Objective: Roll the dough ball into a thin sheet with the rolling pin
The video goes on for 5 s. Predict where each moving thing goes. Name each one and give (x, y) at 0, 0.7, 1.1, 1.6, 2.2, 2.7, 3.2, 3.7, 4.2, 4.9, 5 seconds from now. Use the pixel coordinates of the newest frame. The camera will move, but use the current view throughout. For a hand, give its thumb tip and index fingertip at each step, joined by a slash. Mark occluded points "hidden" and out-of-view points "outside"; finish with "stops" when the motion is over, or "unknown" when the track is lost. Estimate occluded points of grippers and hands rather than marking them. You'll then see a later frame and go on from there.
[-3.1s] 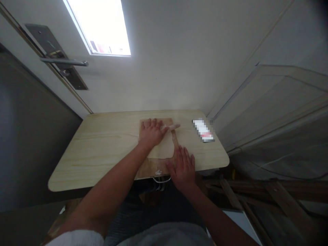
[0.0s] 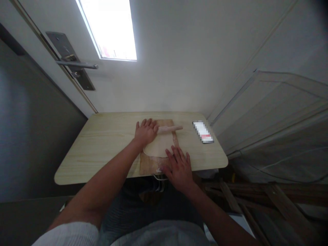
wooden rolling pin: (163, 130) (163, 124) (162, 124) (161, 124) (167, 121) (177, 133) (176, 134) (178, 137) (181, 137) (176, 127) (176, 127)
left hand: (157, 127)/(156, 122) (156, 118)/(153, 114) (156, 123)/(155, 119) (158, 122)/(152, 119) (162, 121)/(160, 118) (174, 134)/(168, 125) (175, 136)/(169, 127) (172, 134)/(168, 128) (174, 128)/(172, 124) (169, 117)/(166, 117) (168, 116)/(165, 117)
right hand: (162, 167)/(166, 152) (162, 167)/(166, 151) (162, 167)/(166, 152) (162, 167)/(167, 151) (142, 182)/(152, 159) (178, 151)/(181, 141) (178, 148)/(180, 143) (176, 157)/(179, 149) (178, 153)/(179, 150) (178, 150)/(177, 144) (178, 150)/(177, 145)

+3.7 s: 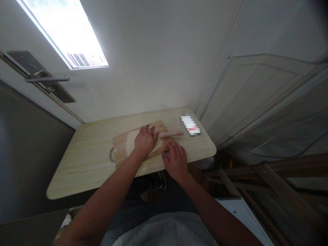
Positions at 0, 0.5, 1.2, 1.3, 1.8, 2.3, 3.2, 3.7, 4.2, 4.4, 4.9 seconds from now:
wooden rolling pin: (165, 135) (168, 134) (164, 125) (163, 125) (164, 129) (164, 126) (167, 142) (164, 132) (161, 134) (163, 138) (163, 136)
flattened sheet of dough: (144, 142) (144, 142) (144, 142) (144, 142) (144, 142) (144, 142) (138, 137) (136, 137) (135, 138) (140, 136) (135, 138)
left hand: (158, 133)/(155, 128) (160, 126)/(159, 123) (154, 116)/(153, 117) (154, 115)/(152, 116) (158, 119)/(156, 120) (155, 115)/(152, 116) (158, 130)/(154, 127) (159, 136)/(156, 132) (156, 140)/(155, 137) (155, 145)/(155, 140) (158, 141)/(157, 137)
right hand: (164, 154)/(167, 146) (165, 150)/(167, 146) (166, 147)/(165, 142) (166, 147)/(165, 142) (167, 147)/(165, 142) (166, 147)/(165, 142) (146, 178)/(145, 170) (165, 143)/(167, 137) (163, 142)/(166, 138) (161, 151)/(165, 147) (161, 149)/(163, 145)

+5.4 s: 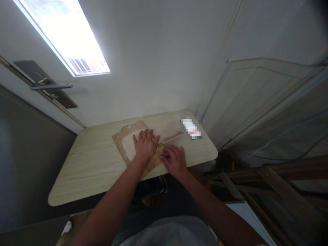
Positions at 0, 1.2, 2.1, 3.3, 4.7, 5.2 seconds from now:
wooden rolling pin: (164, 140) (165, 137) (162, 134) (159, 128) (159, 129) (160, 137)
left hand: (158, 137)/(154, 131) (159, 131)/(155, 129) (151, 131)/(152, 126) (151, 117)/(149, 119) (152, 121)/(152, 119) (154, 133)/(150, 128)

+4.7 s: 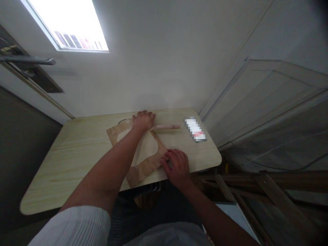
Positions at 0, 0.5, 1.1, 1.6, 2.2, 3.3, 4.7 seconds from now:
wooden rolling pin: (160, 127) (162, 137) (162, 147) (161, 141) (163, 143) (166, 146) (168, 151)
left hand: (154, 117)/(153, 115) (156, 132)/(151, 125) (155, 152)/(150, 139) (153, 145)/(154, 139) (153, 139)/(154, 136) (158, 154)/(154, 144) (161, 162)/(155, 147)
right hand: (163, 160)/(166, 156) (164, 160)/(167, 156) (166, 161)/(169, 162) (164, 162)/(167, 159) (163, 163)/(167, 163) (167, 161)/(166, 162) (160, 185)/(163, 167)

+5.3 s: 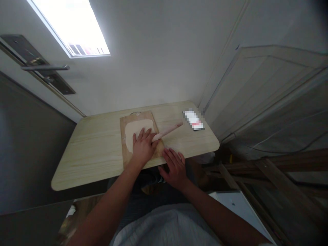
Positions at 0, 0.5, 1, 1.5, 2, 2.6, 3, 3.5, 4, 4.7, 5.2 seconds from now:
wooden rolling pin: (163, 134) (154, 133) (145, 131) (146, 129) (144, 126) (132, 121) (133, 122) (138, 123) (160, 133) stops
wooden cutting board with metal handle: (141, 138) (142, 135) (148, 136) stops
flattened sheet of dough: (140, 135) (143, 133) (149, 136) stops
left hand: (158, 141)/(156, 135) (147, 142)/(146, 135) (138, 140)/(136, 133) (141, 138)/(139, 133) (139, 133)/(138, 131) (129, 131)/(130, 131) (130, 131)/(131, 131) (134, 132)/(135, 130) (152, 137)/(153, 132) (153, 137)/(152, 132) (151, 130)/(153, 127)
right hand: (161, 167)/(162, 153) (143, 186)/(142, 168) (158, 150)/(159, 141) (148, 150)/(153, 135) (143, 152)/(149, 134) (138, 152)/(145, 132) (137, 154)/(145, 132) (150, 150)/(154, 135) (169, 131)/(173, 123) (171, 139)/(175, 134) (172, 139)/(172, 134)

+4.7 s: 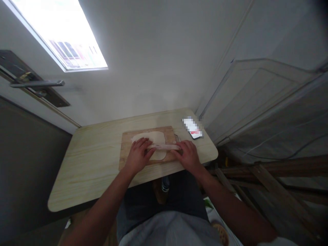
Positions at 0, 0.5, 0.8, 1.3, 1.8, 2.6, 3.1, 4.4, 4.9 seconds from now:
wooden rolling pin: (162, 147) (161, 147) (167, 148) (168, 149) (169, 143) (172, 143) (163, 154) (165, 154) (167, 150)
left hand: (154, 149)/(153, 143) (152, 142)/(154, 138) (160, 139)/(160, 134) (160, 138)/(160, 131) (163, 130)/(162, 126) (166, 125)/(165, 122) (156, 128)/(156, 127) (157, 135)/(158, 132) (160, 134)/(161, 130)
right hand: (172, 151)/(175, 145) (172, 151)/(172, 145) (176, 153)/(176, 148) (183, 150)/(184, 148) (184, 142)/(185, 147) (181, 148)/(185, 146) (174, 163)/(177, 160) (176, 163)/(178, 158) (176, 159)/(180, 154)

